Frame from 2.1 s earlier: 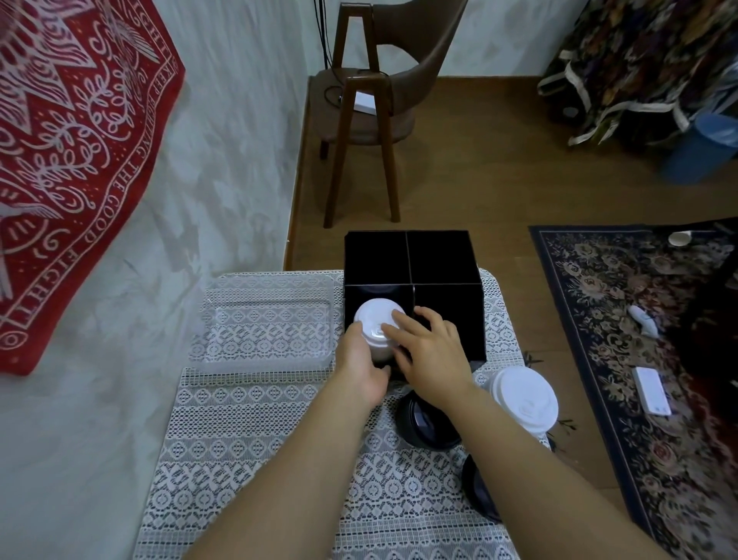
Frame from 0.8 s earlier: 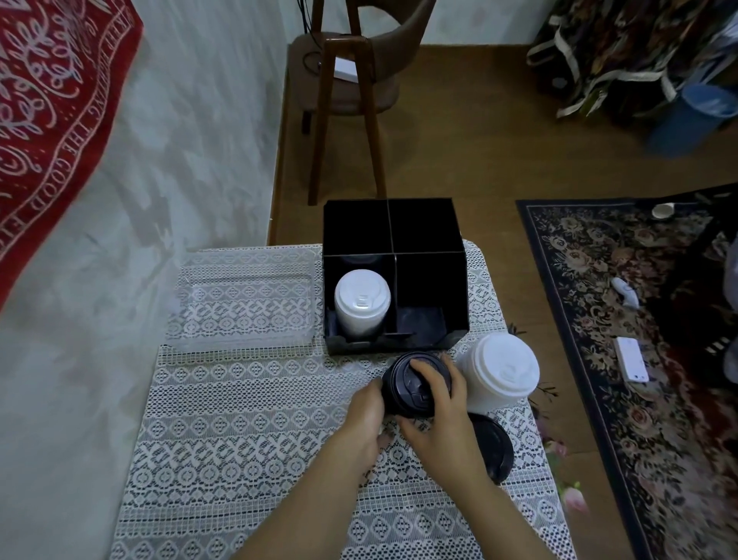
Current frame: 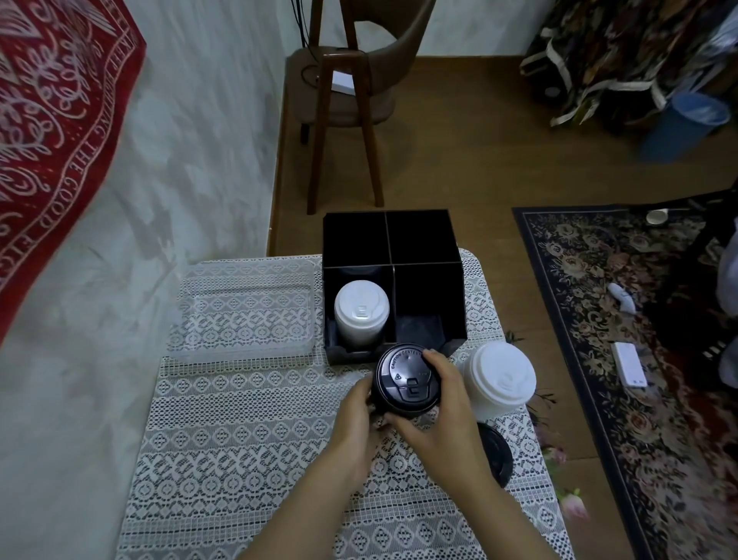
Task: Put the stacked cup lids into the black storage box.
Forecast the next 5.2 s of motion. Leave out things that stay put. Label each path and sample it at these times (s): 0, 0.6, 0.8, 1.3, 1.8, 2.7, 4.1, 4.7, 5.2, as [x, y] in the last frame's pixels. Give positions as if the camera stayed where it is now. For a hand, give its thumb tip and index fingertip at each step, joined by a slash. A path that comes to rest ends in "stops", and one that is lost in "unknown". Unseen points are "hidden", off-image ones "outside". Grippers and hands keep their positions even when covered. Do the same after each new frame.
tall stack of black cup lids: [406, 381] [365, 301] [358, 251] [355, 196] [356, 205] [358, 234] [353, 245] stops
left hand: [376, 379]/[397, 384] [335, 300]/[363, 290] [330, 236]/[360, 238] [334, 180]/[359, 191] [339, 189]/[363, 203] [347, 219]/[337, 219] [364, 272]/[359, 233] [428, 361]/[428, 310] [479, 415]/[465, 344]
right hand: [387, 415]/[420, 352] [350, 350]/[397, 262] [356, 297]/[375, 210] [357, 240]/[367, 169] [357, 240]/[368, 178] [358, 259]/[367, 211] [362, 273]/[371, 233] [443, 376]/[457, 319] [478, 405]/[504, 342]

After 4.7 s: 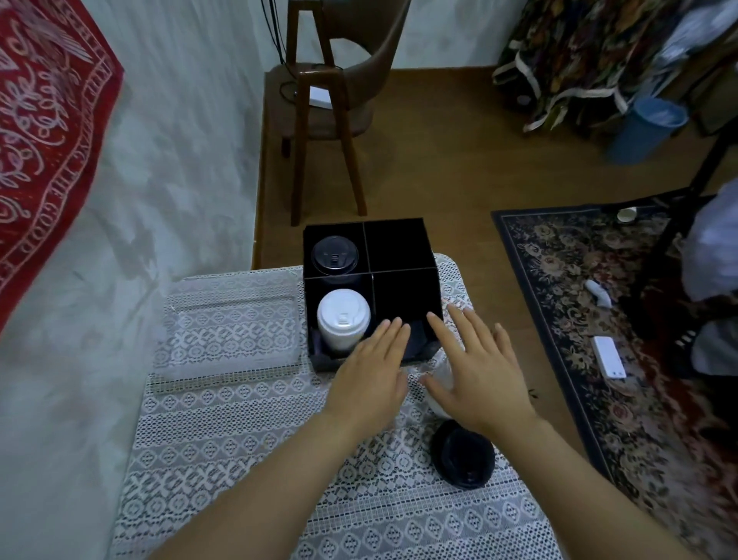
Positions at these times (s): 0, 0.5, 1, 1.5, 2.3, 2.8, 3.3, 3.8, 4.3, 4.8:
stack of large white cup lids: [438, 390] [438, 390] [512, 385] [502, 383] [479, 343] [441, 265] [417, 204] [406, 203] [404, 205] [404, 215]
left hand: [407, 363]/[405, 314] [459, 412]/[443, 346] [461, 411]/[454, 368] [468, 405]/[459, 370] [450, 386]/[447, 341] [436, 313]/[423, 277] [418, 262]/[397, 228] [406, 259]/[383, 236] [404, 262]/[382, 236] [410, 266]/[393, 241]
right hand: [422, 376]/[434, 322] [457, 403]/[478, 341] [453, 403]/[468, 350] [445, 407]/[465, 355] [422, 380]/[448, 313] [401, 317]/[419, 246] [401, 241]/[409, 171] [392, 235]/[399, 172] [391, 229]/[402, 168] [390, 234]/[404, 180]

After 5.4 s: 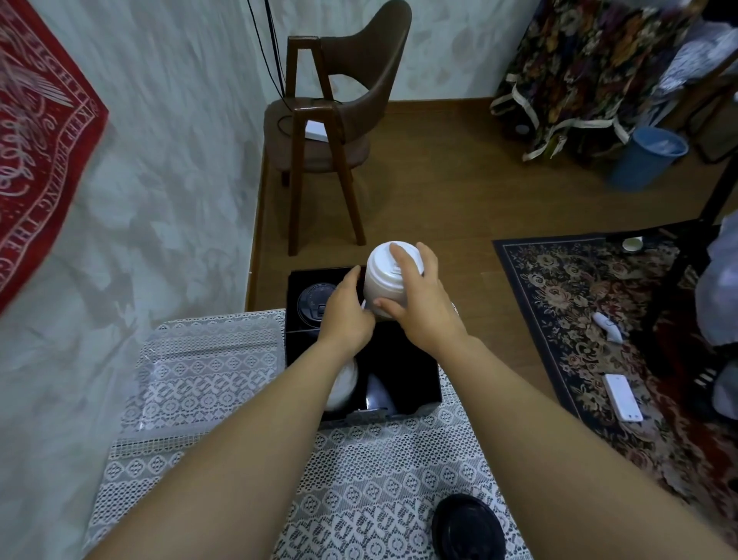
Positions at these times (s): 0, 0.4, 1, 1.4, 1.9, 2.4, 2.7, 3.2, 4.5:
short stack of black cup lids: [468, 530] [468, 530] [468, 530] [468, 530] [468, 530] [468, 530] [468, 530] [472, 531] [404, 376]
left hand: [372, 305]/[362, 265] [364, 309]/[361, 263] [376, 315]/[375, 275] [378, 325]/[371, 284] [379, 352]/[390, 301] [429, 535]/[440, 469] outside/[463, 484] outside/[463, 472] [397, 396]/[390, 326]
right hand: [380, 299]/[392, 245] [374, 311]/[383, 263] [378, 319]/[390, 278] [376, 328]/[387, 284] [399, 356]/[406, 307] [467, 541]/[476, 498] outside/[483, 522] outside/[474, 503] [405, 428]/[411, 350]

